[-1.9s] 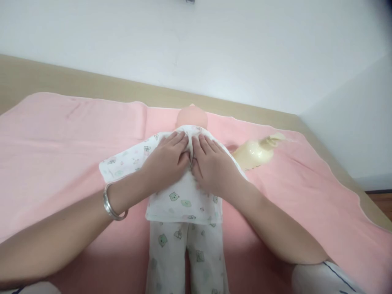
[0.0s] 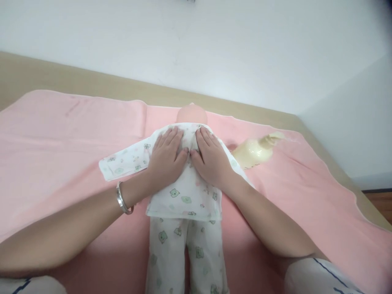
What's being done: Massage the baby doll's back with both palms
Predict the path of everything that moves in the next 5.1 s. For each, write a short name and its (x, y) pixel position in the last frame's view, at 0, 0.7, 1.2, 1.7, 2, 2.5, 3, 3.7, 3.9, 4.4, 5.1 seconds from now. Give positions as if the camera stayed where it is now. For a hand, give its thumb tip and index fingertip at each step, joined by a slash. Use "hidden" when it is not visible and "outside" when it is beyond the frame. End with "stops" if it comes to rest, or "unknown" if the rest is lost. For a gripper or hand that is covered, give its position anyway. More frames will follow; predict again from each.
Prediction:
left hand: (184, 148)/(183, 133) (186, 153)/(187, 139) (188, 148)/(185, 136) (188, 149)/(184, 136) (188, 154)/(184, 139) (187, 147)/(185, 136) (187, 156)/(190, 145) (188, 149)/(186, 136) (188, 149)/(186, 134) (188, 148)/(186, 135) (188, 153)/(189, 139)
right hand: (193, 149)/(196, 130) (193, 151)/(195, 134) (192, 157)/(192, 141) (194, 149)/(193, 133) (196, 147)/(196, 137) (192, 159)/(193, 142) (194, 147)/(201, 132) (195, 150)/(194, 135) stops

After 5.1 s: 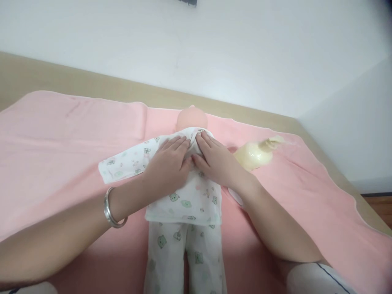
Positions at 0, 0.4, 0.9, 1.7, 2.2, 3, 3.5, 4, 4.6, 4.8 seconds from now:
left hand: (189, 156)/(190, 142) (188, 150)/(187, 138) (188, 156)/(190, 141) (187, 149)/(185, 135) (186, 149)/(184, 134) (186, 156)/(185, 138) (184, 156)/(189, 144) (182, 157)/(179, 132) (186, 157)/(185, 139) (185, 157)/(184, 137)
right hand: (194, 155)/(193, 138) (193, 160)/(192, 141) (194, 154)/(195, 136) (192, 156)/(192, 138) (192, 153)/(197, 135) (193, 162)/(194, 145) (194, 156)/(197, 135) (192, 161)/(192, 144) (195, 155)/(197, 139) (194, 159)/(198, 145)

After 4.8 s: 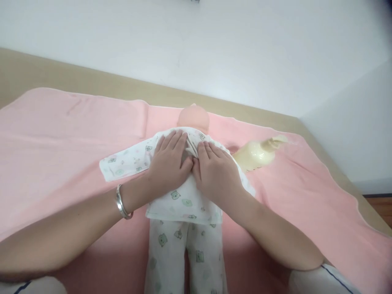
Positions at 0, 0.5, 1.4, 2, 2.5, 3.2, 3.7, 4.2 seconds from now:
right hand: (196, 158)/(200, 143) (195, 158)/(195, 138) stops

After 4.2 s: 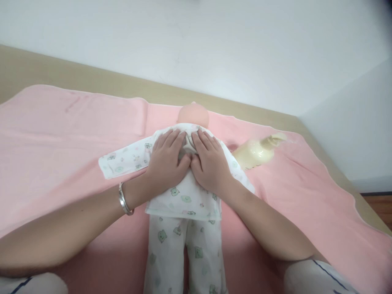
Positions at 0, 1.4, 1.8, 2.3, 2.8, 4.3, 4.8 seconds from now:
left hand: (186, 153)/(184, 134) (184, 153)/(188, 137) (185, 153)/(188, 137) (185, 153)/(188, 137) (185, 153)/(188, 137) (185, 153)/(187, 137) (187, 154)/(192, 144)

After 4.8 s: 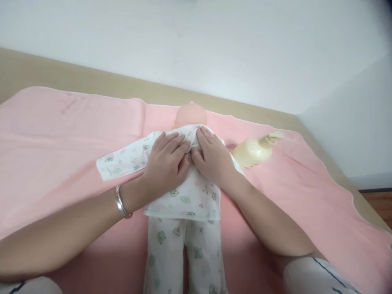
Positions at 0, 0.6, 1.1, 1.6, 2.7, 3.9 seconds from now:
left hand: (185, 154)/(190, 144) (185, 155)/(183, 135) (185, 154)/(189, 150) (185, 154)/(185, 138) (184, 155)/(180, 131) (183, 154)/(186, 136)
right hand: (195, 150)/(197, 131) (193, 155)/(196, 141) (196, 147)/(200, 134) (196, 153)/(195, 157) (193, 154)/(194, 140) (194, 156)/(192, 142)

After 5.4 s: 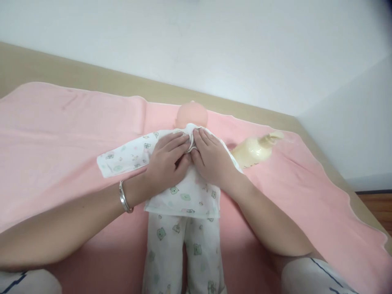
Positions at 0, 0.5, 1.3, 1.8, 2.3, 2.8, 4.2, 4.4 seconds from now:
left hand: (185, 154)/(195, 147) (181, 153)/(186, 134) (183, 153)/(190, 139) (181, 151)/(182, 127) (183, 151)/(186, 136) (183, 153)/(188, 145) (183, 152)/(191, 145) (183, 152)/(192, 146)
right hand: (194, 149)/(194, 132) (191, 153)/(192, 137) (192, 150)/(193, 131) (188, 156)/(192, 136) (191, 157)/(191, 140) (192, 152)/(188, 138) (194, 148)/(195, 130) (194, 148)/(194, 131)

